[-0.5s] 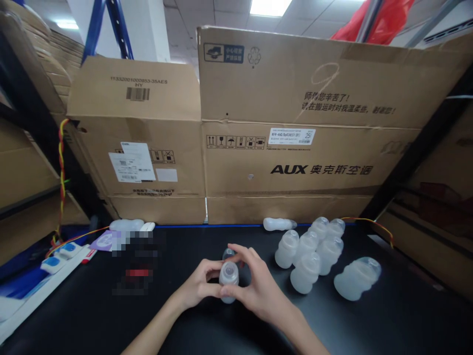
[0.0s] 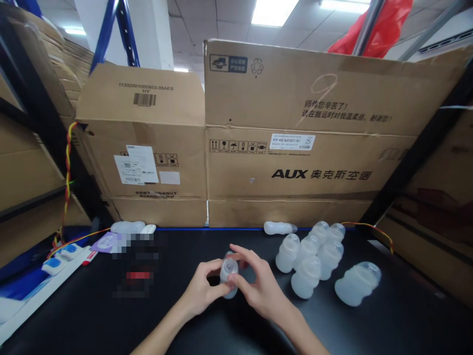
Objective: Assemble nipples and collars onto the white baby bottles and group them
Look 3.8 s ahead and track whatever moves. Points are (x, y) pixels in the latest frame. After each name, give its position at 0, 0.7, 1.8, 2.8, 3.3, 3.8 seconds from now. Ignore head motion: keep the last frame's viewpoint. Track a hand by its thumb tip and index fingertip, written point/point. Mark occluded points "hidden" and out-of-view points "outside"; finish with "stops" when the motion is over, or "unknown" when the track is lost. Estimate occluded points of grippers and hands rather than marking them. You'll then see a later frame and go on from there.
white baby bottle with nipple: (229, 278) (220, 267) (226, 265) (200, 242) (236, 242) (244, 239)
clear bottle cap: (230, 255) (234, 246) (229, 249) (199, 230) (236, 230) (244, 225)
capped white baby bottle: (358, 283) (358, 283) (358, 283) (349, 280) (281, 278) (273, 274)
capped white baby bottle: (287, 253) (287, 253) (287, 253) (287, 253) (264, 254) (253, 250)
capped white baby bottle: (307, 249) (307, 249) (307, 249) (307, 249) (279, 247) hidden
capped white baby bottle: (330, 256) (330, 256) (330, 256) (330, 256) (294, 261) hidden
capped white baby bottle: (319, 235) (319, 235) (319, 235) (319, 235) (276, 229) (263, 228)
capped white baby bottle: (335, 236) (335, 236) (335, 236) (335, 236) (291, 230) (276, 230)
left hand: (237, 289)/(240, 272) (227, 273)/(228, 261) (235, 270)/(232, 254) (197, 236)/(192, 227) (239, 250)/(225, 239) (244, 251)/(233, 237)
right hand: (231, 277)/(230, 248) (238, 249)/(237, 238) (220, 244)/(234, 250) (358, 233)/(331, 235) (301, 224)/(285, 222) (285, 225)/(274, 223)

